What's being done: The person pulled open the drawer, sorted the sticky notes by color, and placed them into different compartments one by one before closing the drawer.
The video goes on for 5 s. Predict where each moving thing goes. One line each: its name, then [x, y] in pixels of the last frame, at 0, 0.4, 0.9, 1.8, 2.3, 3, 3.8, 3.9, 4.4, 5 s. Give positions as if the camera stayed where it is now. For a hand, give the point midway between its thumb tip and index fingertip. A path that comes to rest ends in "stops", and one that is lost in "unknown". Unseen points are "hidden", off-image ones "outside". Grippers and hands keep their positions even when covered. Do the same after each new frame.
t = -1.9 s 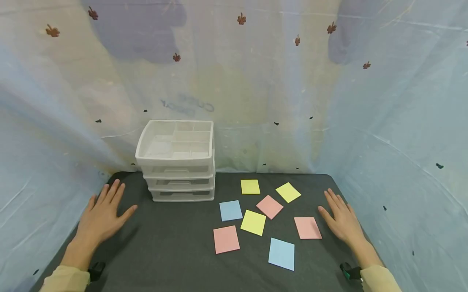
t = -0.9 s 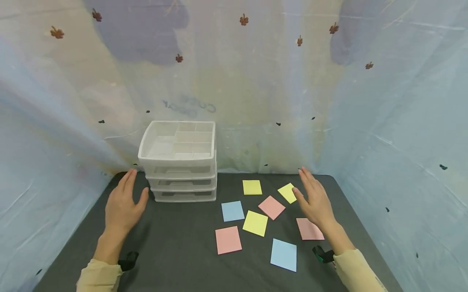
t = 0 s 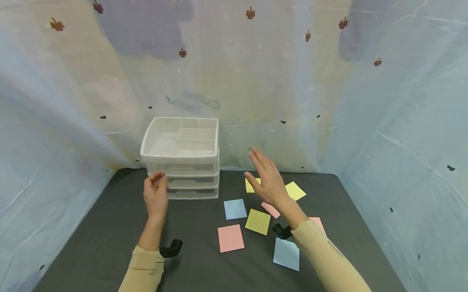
clear plastic drawer: [183, 169] [183, 169] [183, 169] [182, 169] [182, 169] [181, 172] [179, 178] [179, 179] [176, 185] [174, 191]
left hand: [159, 175] [169, 176] [175, 172] [176, 169] [176, 170] [176, 173] [173, 182] [173, 182] [169, 190] [166, 198]
right hand: [245, 162] [230, 156] [215, 148] unknown

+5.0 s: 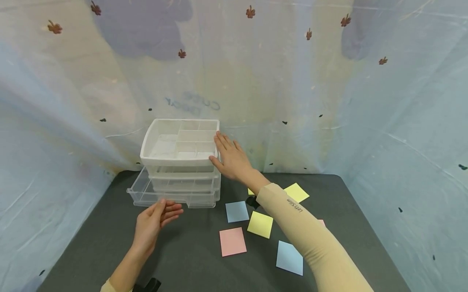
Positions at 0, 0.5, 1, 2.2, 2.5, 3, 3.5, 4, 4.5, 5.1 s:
left hand: [166, 201] [164, 206] [164, 207] [145, 207] [134, 189] [135, 156] [134, 140] [144, 142] [145, 145] [146, 146]

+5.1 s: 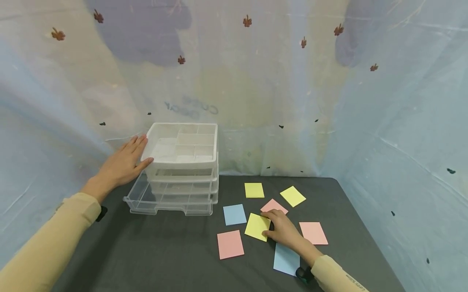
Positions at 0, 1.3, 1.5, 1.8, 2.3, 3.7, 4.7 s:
yellow sticky note pad: [257, 227] [259, 228] [261, 228] [262, 229] [260, 221] [230, 192] [188, 183]
right hand: [259, 225] [262, 223] [264, 224] [265, 224] [264, 217] [236, 187] [194, 177]

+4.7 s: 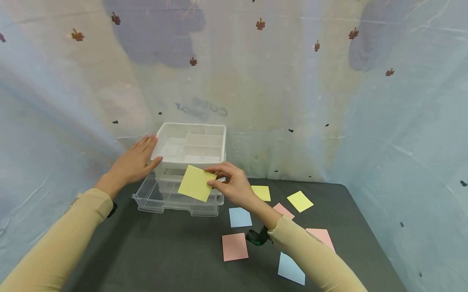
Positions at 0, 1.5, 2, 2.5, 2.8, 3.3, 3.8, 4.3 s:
yellow sticky note pad: [197, 183] [161, 185] [158, 191] [161, 193] stops
right hand: [202, 178] [164, 179] [160, 185] [162, 186] [164, 187] [167, 189] [165, 187] [166, 181]

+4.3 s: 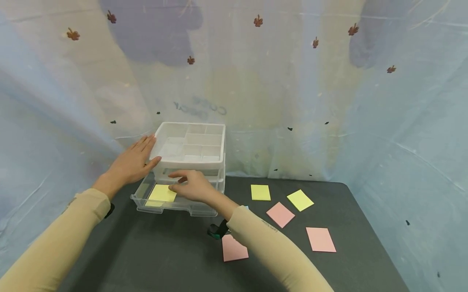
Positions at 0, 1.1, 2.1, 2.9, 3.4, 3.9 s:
right hand: [164, 182] [220, 168] [253, 182] [261, 186] stops

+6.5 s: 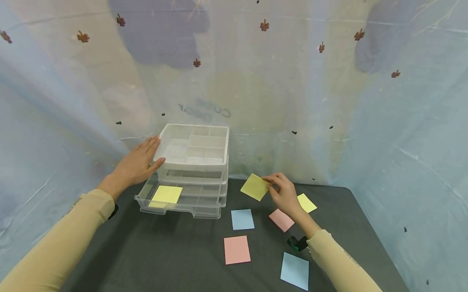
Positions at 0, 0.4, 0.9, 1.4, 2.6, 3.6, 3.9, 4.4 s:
yellow sticky note pad: [255, 187] [248, 182] [240, 177] [229, 175] [196, 186] [180, 194] stops
right hand: [261, 183] [255, 178] [247, 173] [236, 170] [201, 180] [182, 186] stops

